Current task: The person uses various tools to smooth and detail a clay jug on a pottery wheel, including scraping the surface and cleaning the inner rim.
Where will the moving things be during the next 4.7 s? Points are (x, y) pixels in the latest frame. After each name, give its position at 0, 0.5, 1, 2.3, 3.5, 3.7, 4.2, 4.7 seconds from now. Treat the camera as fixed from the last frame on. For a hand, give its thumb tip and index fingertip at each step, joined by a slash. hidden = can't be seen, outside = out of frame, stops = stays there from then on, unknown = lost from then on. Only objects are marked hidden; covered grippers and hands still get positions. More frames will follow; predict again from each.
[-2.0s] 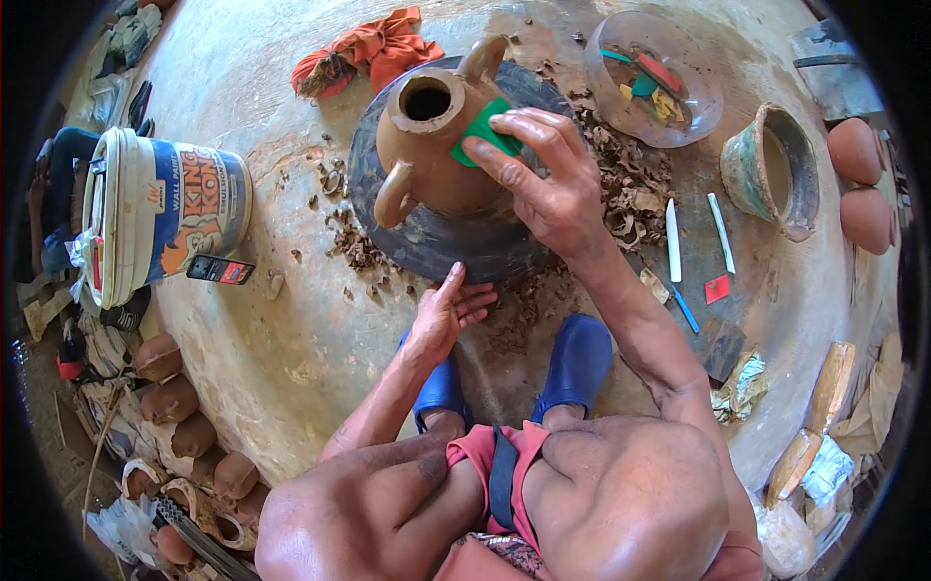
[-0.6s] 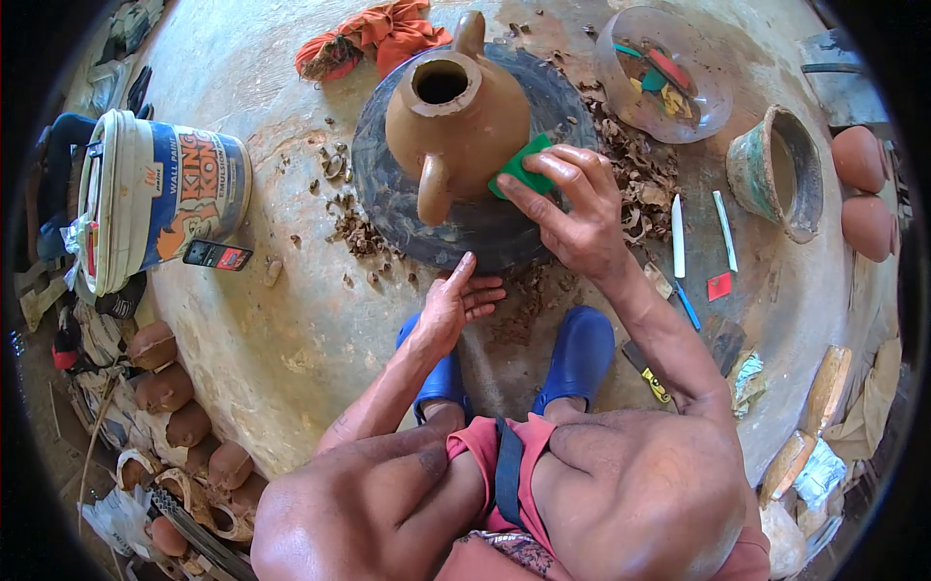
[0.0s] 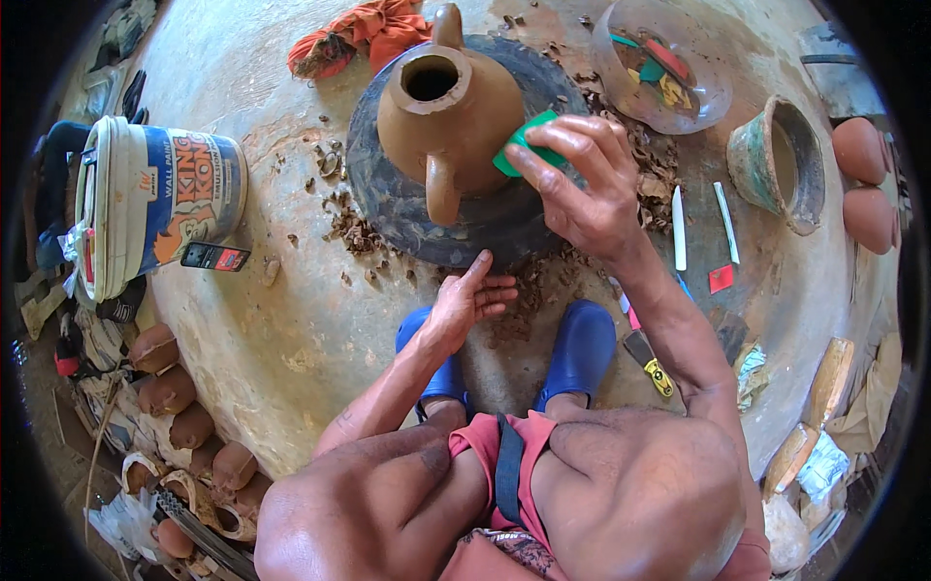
green plastic scraper: (527, 145) (522, 156) (503, 161) (506, 173) (542, 166) (527, 132) (510, 187) (512, 167)
left hand: (483, 251)/(500, 270) (455, 243)/(480, 258) (420, 235)/(445, 243) (401, 230)/(420, 231) (383, 215)/(400, 215) (386, 218)/(402, 217) (403, 229)/(414, 229) (404, 236)/(422, 236)
right hand: (538, 176)/(504, 153) (531, 200)/(498, 172) (507, 208)/(479, 180) (518, 212)/(493, 194) (551, 160)/(551, 132) (543, 147)/(544, 117) (529, 207)/(513, 184) (543, 179)/(536, 157)

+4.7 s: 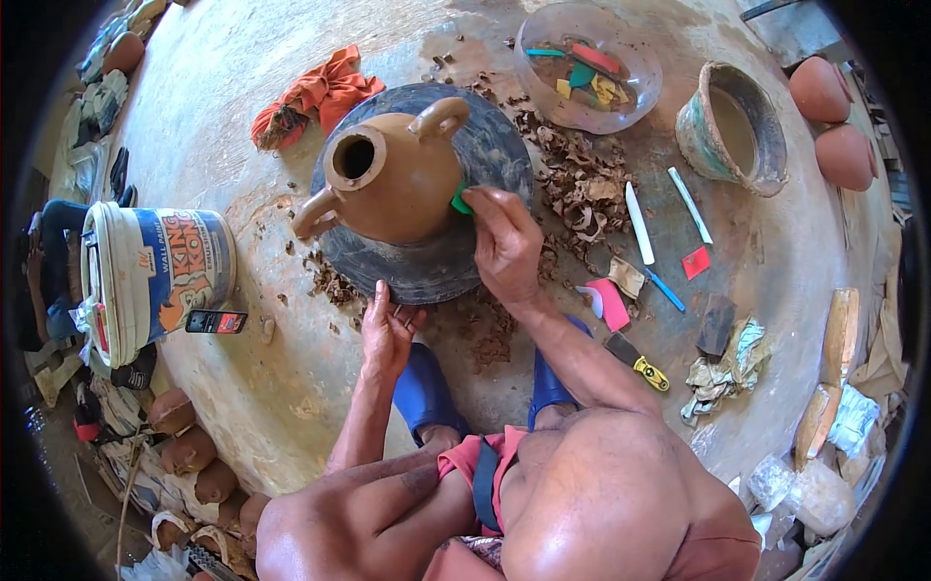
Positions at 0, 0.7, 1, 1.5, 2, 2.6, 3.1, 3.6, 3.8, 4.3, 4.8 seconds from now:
green plastic scraper: (463, 202) (431, 161) (428, 213) (453, 172) (454, 226) (672, 242) (687, 265) stops
left hand: (376, 284)/(394, 281) (421, 288)/(445, 286) (448, 286)/(475, 292) (377, 275)/(398, 273) (396, 280)/(410, 281) (324, 269)/(342, 264) (322, 265)/(326, 253) (316, 267)/(326, 257) (315, 269)/(323, 261) (308, 276)/(313, 266) (316, 268)/(327, 256)
right hand: (481, 210)/(466, 192) (459, 172)/(446, 149) (457, 223)/(438, 195) (467, 195)/(434, 172) (459, 255)/(430, 236) (678, 235)/(680, 217) (694, 259)/(702, 244) (743, 324)/(763, 321) (727, 367)/(749, 366) (714, 373)/(725, 364) (606, 307)/(597, 278)

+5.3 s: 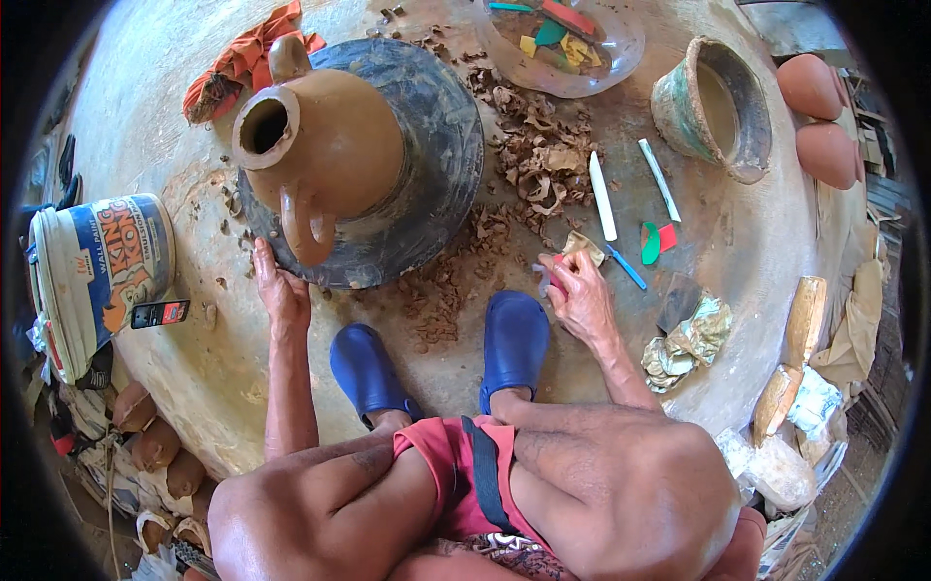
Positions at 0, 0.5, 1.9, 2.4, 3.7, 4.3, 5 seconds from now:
two-handled clay jug: (320, 144) (323, 144) (316, 167) (324, 138) (357, 129) (323, 149) (314, 141)
dark round pottery wheel: (362, 163) (363, 162) (360, 167) (365, 156) (379, 154) (359, 162) (361, 164)
translucent white plastic scraper: (544, 280) (537, 283) (410, 66) (394, 108) hidden (417, 133) (403, 145)
left hand: (257, 244)/(265, 230) (258, 245)/(266, 231) (264, 244)/(257, 227) (312, 261)/(307, 243) (364, 250)/(391, 256) (305, 254)/(330, 249) (288, 243)/(319, 242)
right hand: (553, 288)/(545, 259) (546, 289)/(540, 272) (435, 64)/(432, 60) (412, 114)/(407, 109) (448, 114)/(441, 108) (434, 136)/(426, 129) (414, 154)/(406, 143)

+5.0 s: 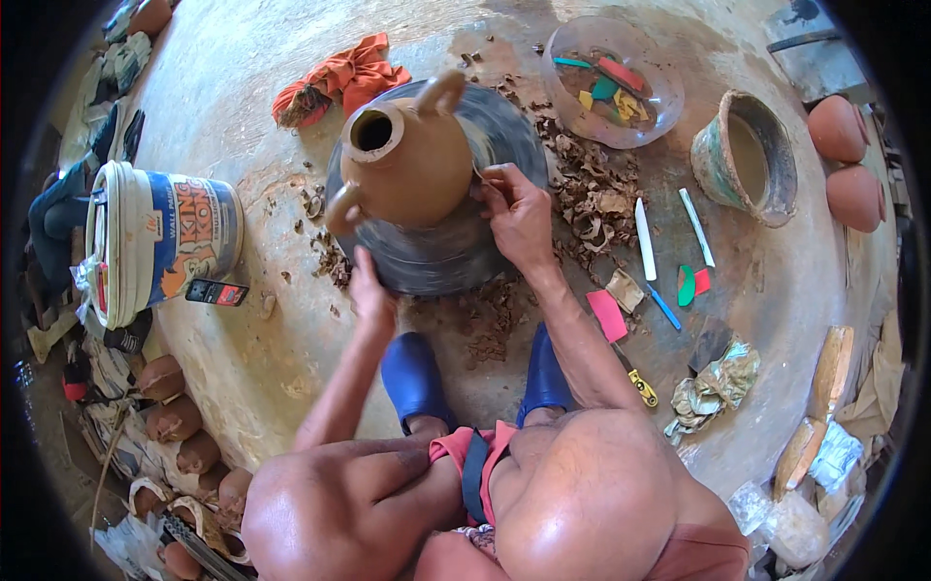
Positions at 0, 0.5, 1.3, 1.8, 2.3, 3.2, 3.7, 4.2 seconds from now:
two-handled clay jug: (407, 160) (404, 164) (400, 163) (402, 156) (389, 160) (415, 167) (433, 164) (433, 163)
translucent white plastic scraper: (477, 176) (480, 180) (478, 182) (477, 186) (460, 195) (449, 121) (488, 112) (460, 152)
left hand: (359, 251)/(385, 256) (354, 248)/(381, 248) (367, 261)/(393, 264) (395, 272)/(413, 279) (340, 243)/(348, 240) (350, 242)/(351, 240) (358, 239)/(359, 231) (371, 255)/(360, 249)
right hand: (485, 186)/(479, 175) (484, 193)/(480, 182) (485, 199)/(481, 188) (484, 202)/(480, 193) (470, 212)/(468, 200) (463, 131)/(454, 115) (498, 109)/(489, 100) (463, 153)/(462, 142)

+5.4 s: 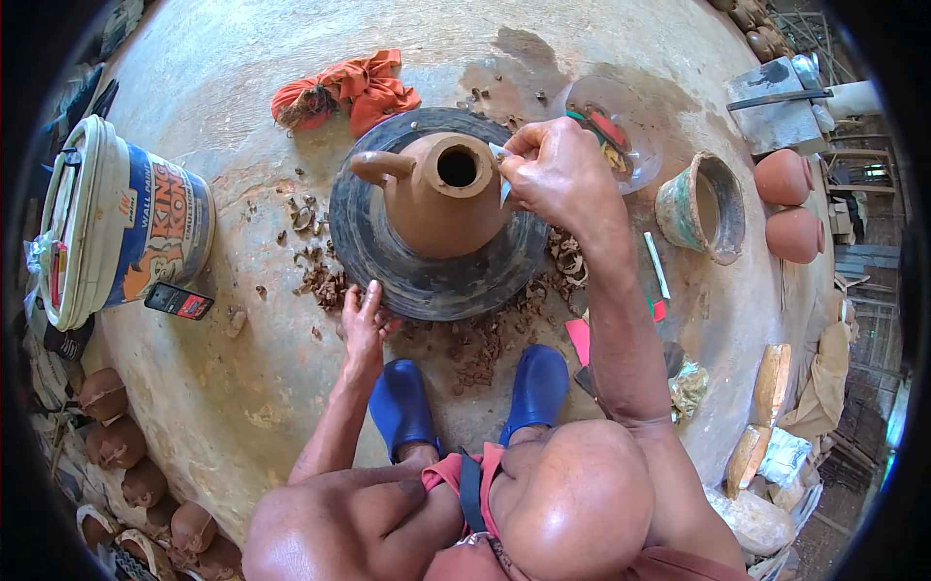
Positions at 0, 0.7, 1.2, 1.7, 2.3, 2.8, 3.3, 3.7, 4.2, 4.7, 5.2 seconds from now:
translucent white plastic scraper: (502, 171) (527, 179) (496, 178) (533, 179) (507, 158) (515, 177) (540, 144) (528, 158) (502, 151) (503, 173) (540, 166)
left hand: (373, 282)/(374, 281) (390, 291)/(388, 286) (380, 285)/(377, 285) (380, 283)/(375, 278) (371, 282)/(374, 281) (414, 305)/(412, 304) (455, 313)/(459, 318) (368, 281)/(379, 284) (427, 306)/(433, 314) (358, 267)/(358, 265) (366, 276)/(366, 272)
right hand: (515, 163)/(511, 158) (541, 176)/(535, 167) (512, 167)/(503, 164) (542, 183)/(538, 180) (524, 152)/(515, 151) (524, 185)/(520, 186) (547, 135)/(542, 139) (536, 147)/(531, 155) (516, 141)/(507, 149) (510, 154)/(507, 154) (548, 155)/(543, 151)

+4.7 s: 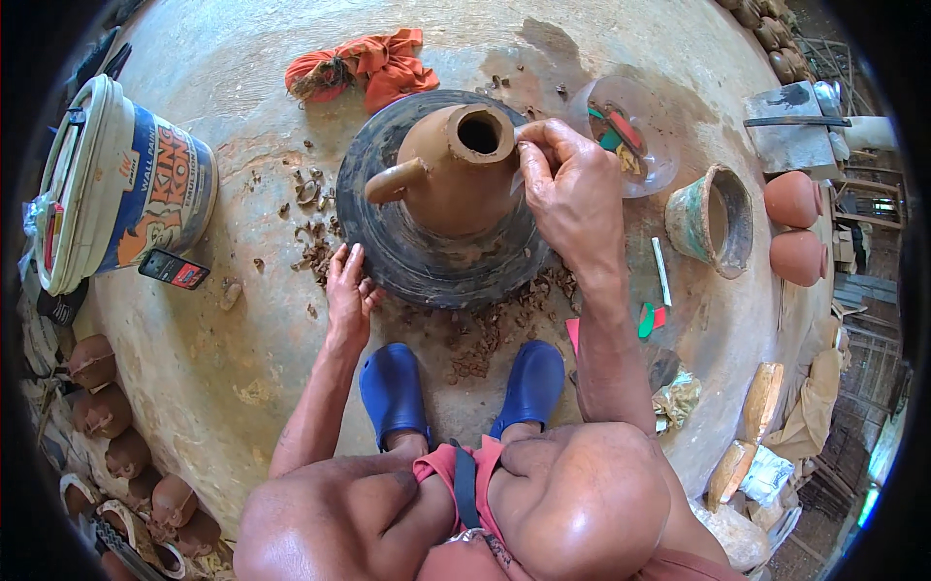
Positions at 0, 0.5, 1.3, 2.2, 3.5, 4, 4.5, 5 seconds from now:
two-handled clay jug: (458, 168) (458, 170) (439, 171) (398, 170) (377, 184) (376, 181) (374, 178) (382, 177)
dark round pottery wheel: (447, 199) (447, 201) (443, 202) (436, 201) (422, 204) (420, 203) (420, 203) (428, 203)
translucent white plastic scraper: (518, 163) (554, 159) (508, 207) (504, 154) (498, 172) (496, 148) (504, 154) (477, 223)
left hand: (358, 247)/(358, 245) (365, 258)/(365, 254) (374, 272)/(373, 268) (364, 275)/(366, 275) (333, 260)/(341, 259) (330, 254)/(338, 255) (332, 256)/(342, 255) (368, 287)/(374, 286)
right hand: (527, 143)/(523, 143) (564, 148)/(559, 144) (524, 215)/(521, 198) (521, 163)/(520, 152) (513, 189)/(507, 169) (510, 161)/(505, 144) (514, 173)/(511, 160) (488, 238)/(491, 221)

